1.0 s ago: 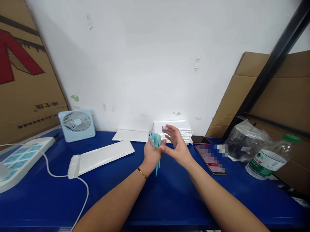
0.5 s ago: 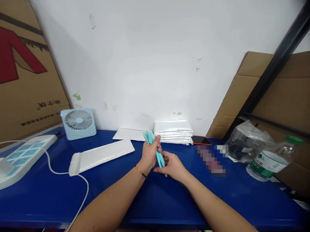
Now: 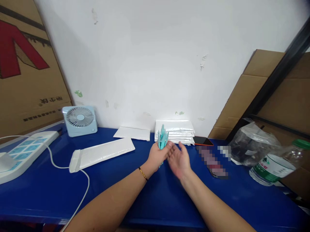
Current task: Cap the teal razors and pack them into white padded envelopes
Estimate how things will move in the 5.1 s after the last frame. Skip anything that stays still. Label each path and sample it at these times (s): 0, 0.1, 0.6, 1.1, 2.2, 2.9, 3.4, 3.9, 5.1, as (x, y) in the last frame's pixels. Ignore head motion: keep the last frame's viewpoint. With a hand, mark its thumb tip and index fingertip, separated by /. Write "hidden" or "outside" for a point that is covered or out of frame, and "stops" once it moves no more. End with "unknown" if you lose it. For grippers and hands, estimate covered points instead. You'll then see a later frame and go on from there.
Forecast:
bundle of teal razors: (160, 140) (162, 138) (174, 151) (175, 170) (194, 146) (187, 145) (206, 142) (202, 141) (174, 136)
white padded envelope: (103, 153) (103, 153) (103, 153) (103, 153) (101, 152) (183, 190) (179, 174) (177, 152) (156, 148)
right hand: (178, 142)/(168, 141) (176, 144)/(171, 136) (181, 143)/(183, 130) (174, 168)/(170, 164) (193, 136)/(193, 145) (181, 140)/(181, 145) (202, 133)/(202, 142) (198, 133)/(195, 140) (170, 129)/(170, 123)

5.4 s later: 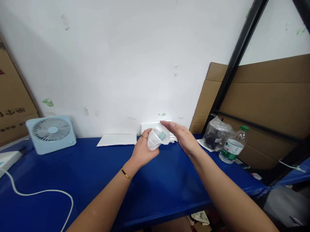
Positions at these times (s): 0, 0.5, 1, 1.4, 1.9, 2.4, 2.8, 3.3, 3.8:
white padded envelope: (155, 139) (161, 137) (163, 180) (163, 180) (162, 174) (160, 172) (158, 167) (155, 117) (157, 124)
left hand: (157, 147)/(154, 130) (163, 133)/(164, 128) (157, 216)/(162, 211) (161, 201)/(159, 205) (157, 194)/(156, 199) (151, 190)/(153, 180) (147, 175)/(145, 171) (137, 169)/(137, 162) (145, 173)/(141, 162)
right hand: (173, 123)/(164, 122) (176, 131)/(177, 129) (182, 210)/(180, 208) (179, 199)/(178, 197) (178, 192)/(180, 198) (166, 200)/(162, 194) (166, 184)/(162, 185) (167, 116)/(169, 117) (149, 126)/(149, 123)

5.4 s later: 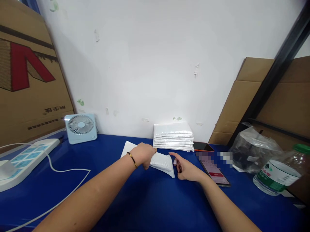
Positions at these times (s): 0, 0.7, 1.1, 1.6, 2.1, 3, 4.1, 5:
white padded envelope: (150, 159) (144, 151) (137, 141) (127, 128) (136, 149) (125, 156) stops
bunch of teal razors: hidden (179, 169) (167, 171) (164, 170) stops
left hand: (146, 170)/(154, 156) (140, 160)/(149, 150) unknown
right hand: (181, 177)/(170, 154) (180, 182)/(175, 154) (169, 181)/(168, 156) (167, 180)/(166, 158) (168, 180)/(166, 158) (173, 177)/(170, 156) (175, 159)/(175, 160) (173, 162)/(174, 161)

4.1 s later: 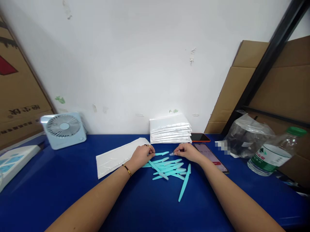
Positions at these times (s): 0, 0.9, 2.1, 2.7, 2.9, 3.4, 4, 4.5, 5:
teal razor: hidden hidden hidden (169, 167) (167, 158) hidden hidden hidden hidden
teal razor: hidden hidden hidden hidden hidden hidden hidden (167, 171) (169, 165)
left hand: (154, 155)/(154, 155) (156, 158)/(155, 156) (157, 160)/(154, 160) (166, 167)/(161, 168) (158, 159)/(157, 161) (159, 164)/(157, 165) (158, 164)/(155, 165) (162, 169)/(160, 167) (164, 166)/(161, 168)
right hand: (175, 153)/(174, 154) (172, 157)/(173, 156) (175, 160)/(176, 158) (181, 168)/(181, 164) (179, 158)/(181, 156) (179, 165)/(179, 162) (177, 170)/(179, 167) (183, 171)/(182, 168) (179, 167)/(180, 165)

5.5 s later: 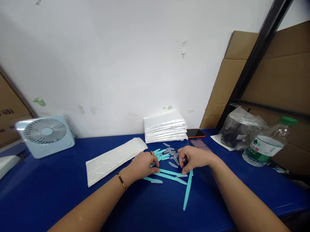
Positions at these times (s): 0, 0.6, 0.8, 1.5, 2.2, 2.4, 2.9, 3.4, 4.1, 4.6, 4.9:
teal razor: (188, 187) (188, 187) (185, 185) (162, 158) hidden hidden hidden hidden hidden hidden hidden
teal razor: (149, 179) (149, 179) (149, 179) (149, 179) (149, 179) (149, 179) (149, 179) (150, 170) (153, 153) stops
teal razor: (169, 172) (159, 160) hidden hidden hidden hidden hidden hidden hidden hidden hidden
translucent razor cap: hidden hidden hidden hidden hidden hidden (157, 181) (163, 164) (169, 145) (168, 145) (167, 148)
left hand: (159, 169)/(157, 167) (153, 162)/(151, 160) (162, 169)/(158, 169) (159, 158)/(152, 164) (160, 171)/(159, 164) (159, 170)/(157, 170) (147, 184)/(149, 176) (160, 170)/(157, 170) (155, 148)/(155, 154) stops
right hand: (184, 173)/(182, 168) (183, 161)/(181, 157) (197, 177)/(191, 171) (175, 160)/(175, 159) (177, 160)/(177, 160) (180, 180)/(180, 174) (176, 157)/(175, 158) (171, 164)/(167, 162) (173, 146)/(172, 146) (174, 146)/(174, 146) (171, 149)/(170, 149)

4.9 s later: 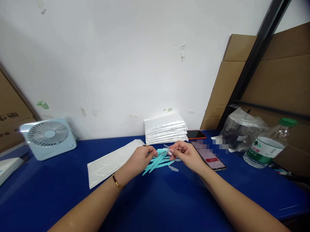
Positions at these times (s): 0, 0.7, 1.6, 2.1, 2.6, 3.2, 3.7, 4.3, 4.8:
teal razor: (156, 153) (160, 182) stops
teal razor: hidden (161, 165) (163, 165) (163, 166) (166, 176) stops
translucent razor cap: (167, 150) (173, 181) stops
translucent razor cap: hidden (172, 168) (177, 164) (175, 165) (176, 174) (177, 171) stops
translucent razor cap: hidden hidden hidden hidden hidden hidden hidden (203, 170) (190, 165)
left hand: (156, 151)/(157, 158) (161, 170)/(161, 168) (156, 163)/(152, 168) (156, 164)/(152, 169) (159, 172)/(158, 175) (156, 165)/(154, 166) stops
right hand: (171, 151)/(170, 151) (175, 170)/(176, 168) (182, 164)/(181, 166) (181, 164)/(180, 166) (180, 172)/(179, 172) (180, 160)/(184, 163) (178, 162)/(177, 165) (204, 167)/(200, 163) (194, 168)/(192, 166)

